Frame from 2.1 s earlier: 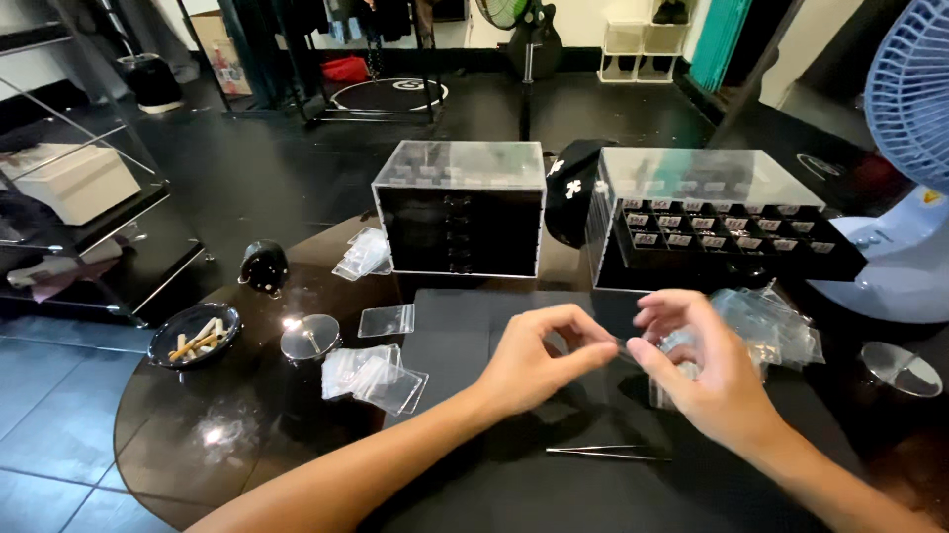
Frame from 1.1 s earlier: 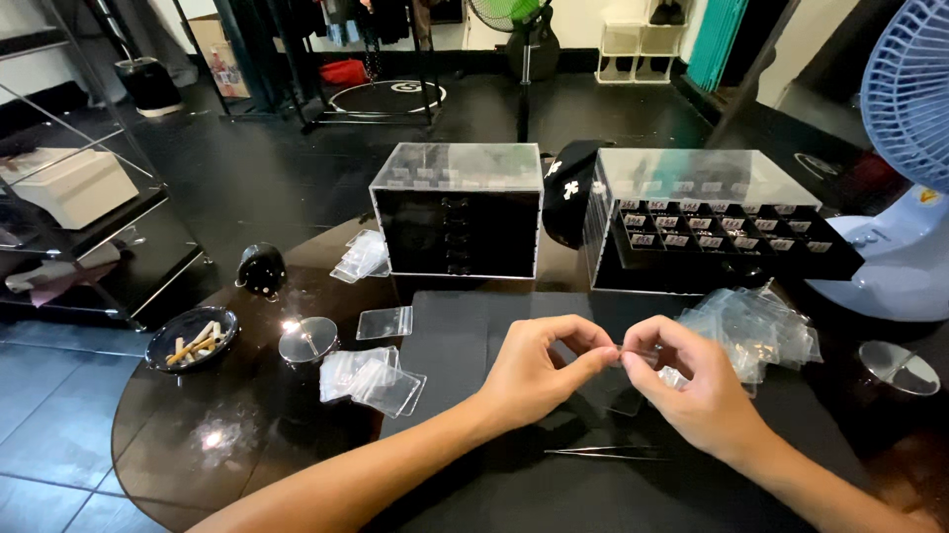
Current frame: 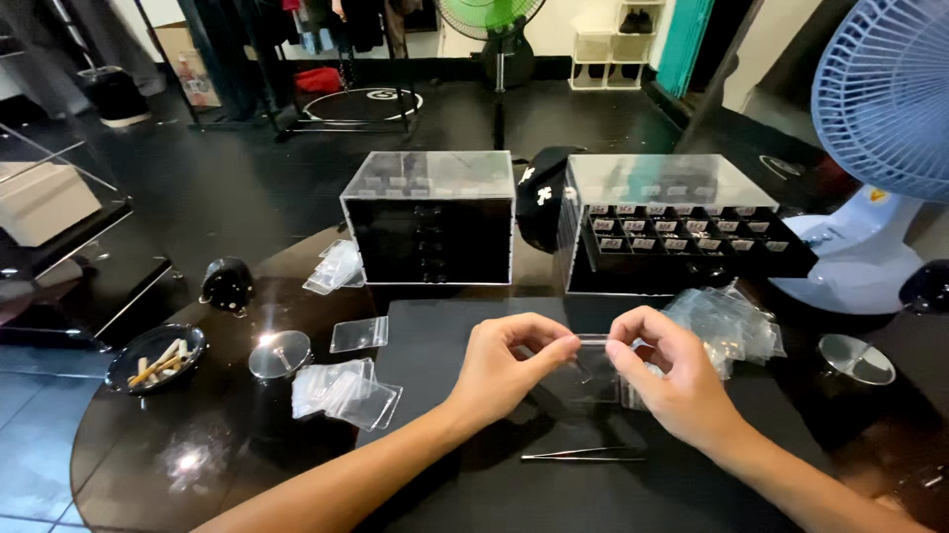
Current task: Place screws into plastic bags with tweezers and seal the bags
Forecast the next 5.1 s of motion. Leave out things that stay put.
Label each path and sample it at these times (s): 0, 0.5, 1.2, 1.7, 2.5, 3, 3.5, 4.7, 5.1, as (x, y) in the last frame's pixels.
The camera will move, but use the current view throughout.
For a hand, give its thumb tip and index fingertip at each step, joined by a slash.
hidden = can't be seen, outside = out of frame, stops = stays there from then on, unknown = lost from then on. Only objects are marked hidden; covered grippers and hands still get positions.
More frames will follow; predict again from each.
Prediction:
metal tweezers: (581, 456) (581, 456) (581, 456) (581, 456) (581, 456) (581, 456) (581, 456) (808, 206) (768, 222)
small clear zip bag: (595, 369) (614, 362) hidden hidden hidden hidden hidden hidden hidden
small clear zip bag: (359, 335) (359, 335) (365, 332) (570, 350) (577, 401) (587, 386) (579, 379) (548, 334) (531, 321)
left hand: (577, 342)/(572, 350) (580, 344)/(582, 338) (368, 352)/(372, 317) (563, 350)/(564, 352) (562, 360)/(583, 378) (585, 380)/(589, 382) (592, 397)/(591, 343) (553, 347)/(551, 316) (543, 335)/(538, 302)
right hand: (611, 345)/(612, 354) (621, 344)/(617, 339) (622, 353)/(611, 345) (603, 369)/(596, 356) (586, 388)/(596, 406) (587, 389)/(577, 395) (585, 374)/(590, 385) (800, 208)/(809, 203) (753, 229)/(761, 229)

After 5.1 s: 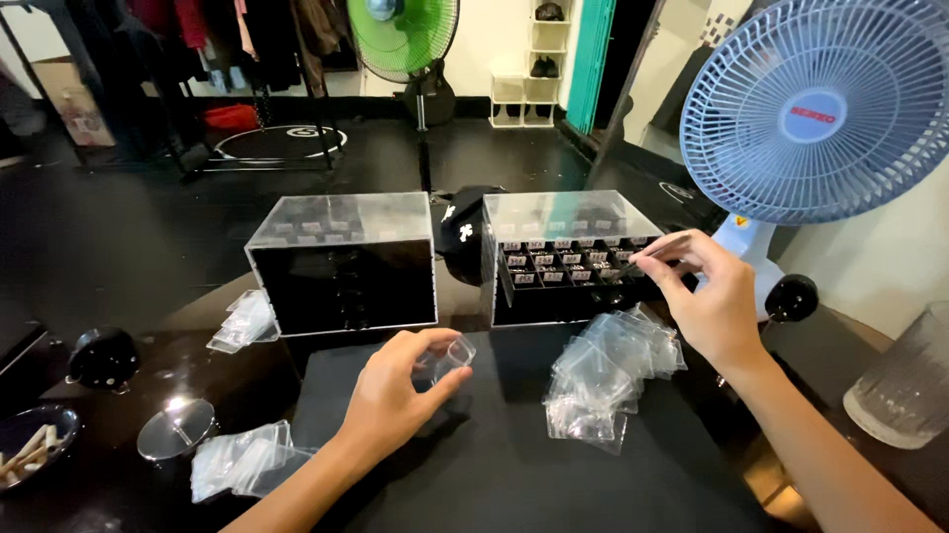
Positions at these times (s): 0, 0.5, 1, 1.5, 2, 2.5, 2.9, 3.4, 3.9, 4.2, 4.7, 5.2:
metal tweezers: (652, 252) (650, 255) (658, 253) (666, 249) (548, 350) (507, 498) stops
small clear zip bag: (448, 363) (445, 363) (446, 367) (449, 369) (482, 392) (465, 395) (488, 410) (497, 415) (496, 415) (496, 418) (497, 415) (511, 404)
left hand: (465, 373)/(459, 340) (462, 374)/(456, 343) (466, 379)/(460, 349) (470, 383)/(462, 352) (507, 410)/(501, 374) (462, 362)/(465, 386) (495, 396)/(495, 405) (486, 396)/(487, 396) (486, 395)/(485, 394) (490, 404)/(487, 403) (487, 395)/(484, 393) (490, 383)/(496, 380)
right hand: (639, 259)/(645, 258) (639, 261)/(643, 260) (652, 251)/(659, 256) (665, 245)/(670, 251) (540, 358)/(537, 355) (486, 510)/(492, 496) (505, 398)/(502, 397) (508, 398)/(505, 394) (503, 399)/(499, 391) (507, 401)/(501, 397) (512, 392)/(508, 391) (522, 381)/(513, 377)

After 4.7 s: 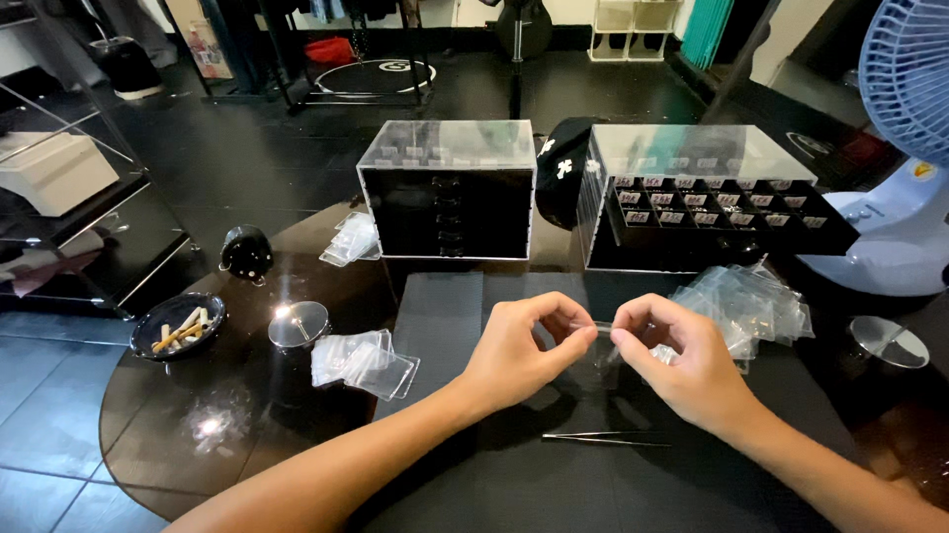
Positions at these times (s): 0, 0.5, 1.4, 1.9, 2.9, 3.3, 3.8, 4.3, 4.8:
small clear zip bag: (598, 355) (616, 346) hidden hidden hidden hidden hidden hidden hidden
small clear zip bag: (385, 373) (385, 373) (378, 375) (396, 337) (587, 355) (593, 368) (600, 368) (587, 359) (563, 318)
left hand: (591, 333)/(587, 331) (599, 321)/(605, 319) (375, 376)/(383, 354) (385, 332)/(399, 333) (595, 344)/(608, 341) (595, 345)/(615, 356) (630, 391)/(610, 355) (598, 375)/(606, 331) (577, 336)/(574, 297)
right hand: (615, 335)/(610, 334) (629, 325)/(618, 320) (653, 323)/(644, 315) (654, 320)/(645, 319) (613, 355)/(606, 365) (611, 354)/(615, 358) (602, 361)/(618, 373) (607, 352)/(609, 356) (596, 460)/(606, 441)

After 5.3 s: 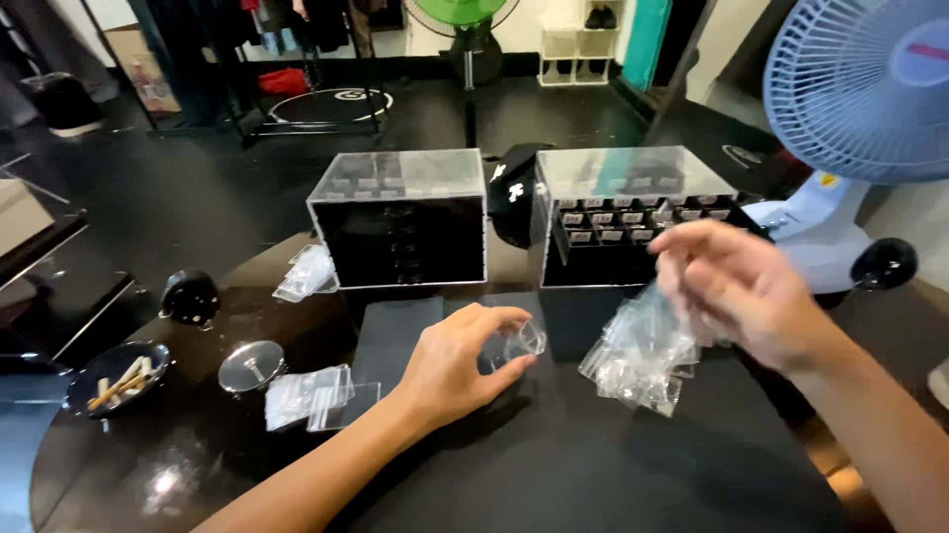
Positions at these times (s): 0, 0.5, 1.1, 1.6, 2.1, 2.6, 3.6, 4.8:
metal tweezers: (657, 317) (751, 185) (725, 199) (722, 198) (739, 196) (640, 270) (712, 207) (587, 306)
small clear zip bag: (513, 343) (514, 345) (515, 350) (516, 350) (516, 350) (527, 355) stops
left hand: (529, 358)/(526, 319) (529, 360)/(524, 323) (530, 366)/(525, 329) (530, 366)/(526, 330) (529, 368)/(527, 330) (543, 378)/(540, 332) (538, 379)/(536, 338) (548, 384)/(542, 339)
right hand: (688, 275)/(654, 253) (750, 180)/(765, 185) (719, 200)/(732, 202) (712, 205)/(726, 207) (746, 190)/(754, 194) (645, 266)/(647, 268) (706, 212)/(714, 215) (588, 304)/(587, 304)

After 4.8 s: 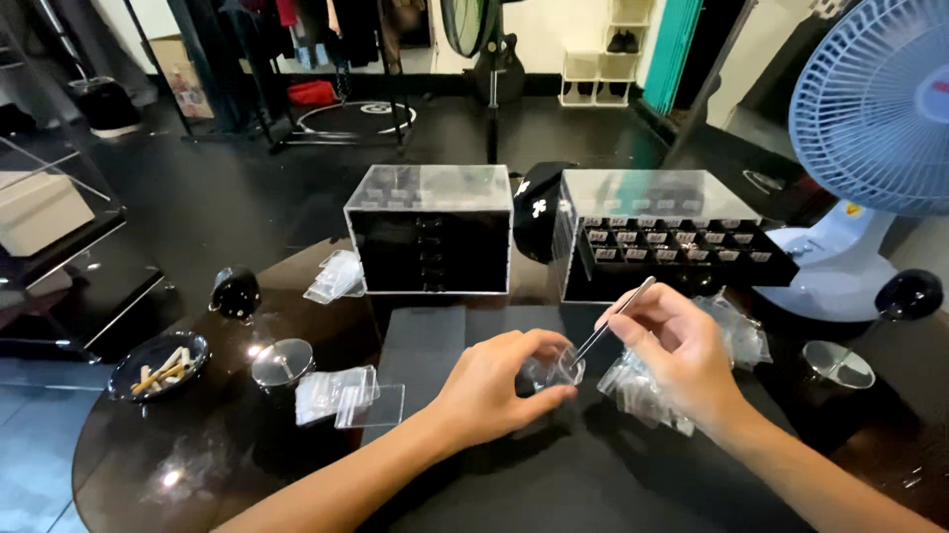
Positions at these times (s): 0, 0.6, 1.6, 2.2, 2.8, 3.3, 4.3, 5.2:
metal tweezers: (611, 321) (573, 452) (582, 448) stops
small clear zip bag: (552, 372) (527, 362) (584, 388) (577, 386) (573, 385) (645, 354) hidden hidden
small clear zip bag: (369, 406) (369, 406) (369, 406) (369, 406) (369, 406) (369, 406) (549, 354) (557, 399)
left hand: (571, 394)/(565, 350) (533, 329)/(546, 326) (574, 374)/(574, 371) (570, 367)/(565, 367) (568, 366)/(567, 366) (495, 358)/(489, 353) (543, 351)/(521, 346) (561, 371)/(572, 379)
right hand: (613, 319)/(612, 319) (564, 449)/(567, 438) (585, 371)/(579, 363) (590, 368)/(586, 363) (589, 365)/(588, 364) (644, 332)/(641, 327) (580, 393)/(576, 378) (575, 394)/(572, 399)

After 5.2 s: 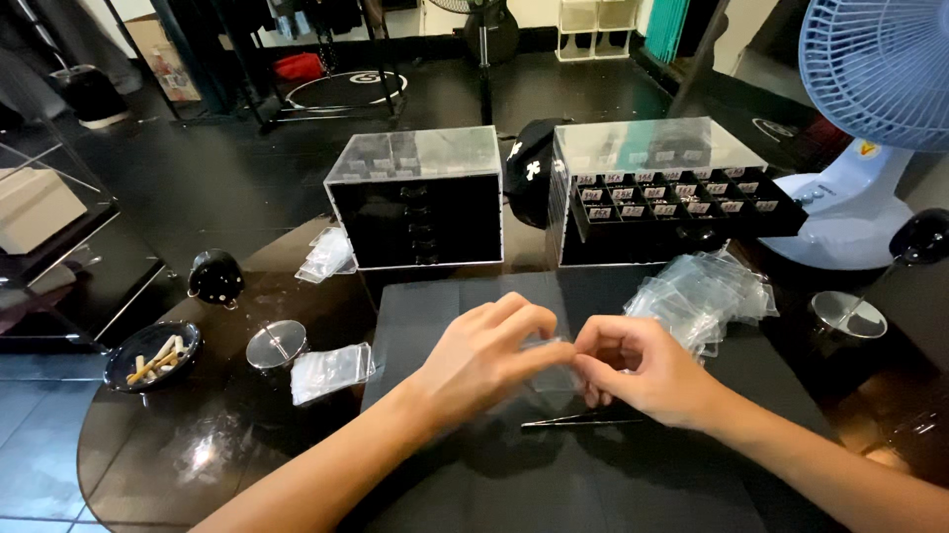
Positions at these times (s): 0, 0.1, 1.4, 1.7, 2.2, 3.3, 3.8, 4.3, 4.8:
metal tweezers: (580, 420) (580, 420) (575, 422) (606, 329) (758, 173) (622, 287) (577, 422) (590, 433) (590, 433)
small clear zip bag: (555, 370) (557, 371) (527, 325) (521, 323) (523, 334) (550, 354) (509, 325) (543, 360) (576, 361)
left hand: (554, 344)/(566, 352) (555, 342)/(569, 354) (540, 333)/(530, 304) (534, 334)/(524, 303) (539, 340)/(532, 312) (567, 374)/(556, 327) (530, 329)/(509, 317) (572, 371)/(534, 362) (569, 349)/(565, 342)
right hand: (571, 366)/(568, 371) (568, 363)/(569, 369) (574, 435)/(581, 424) (612, 343)/(603, 340) (750, 173)/(759, 171) (616, 291)/(615, 284) (570, 438)/(561, 432) (571, 355)/(566, 358) (574, 345)/(569, 340)

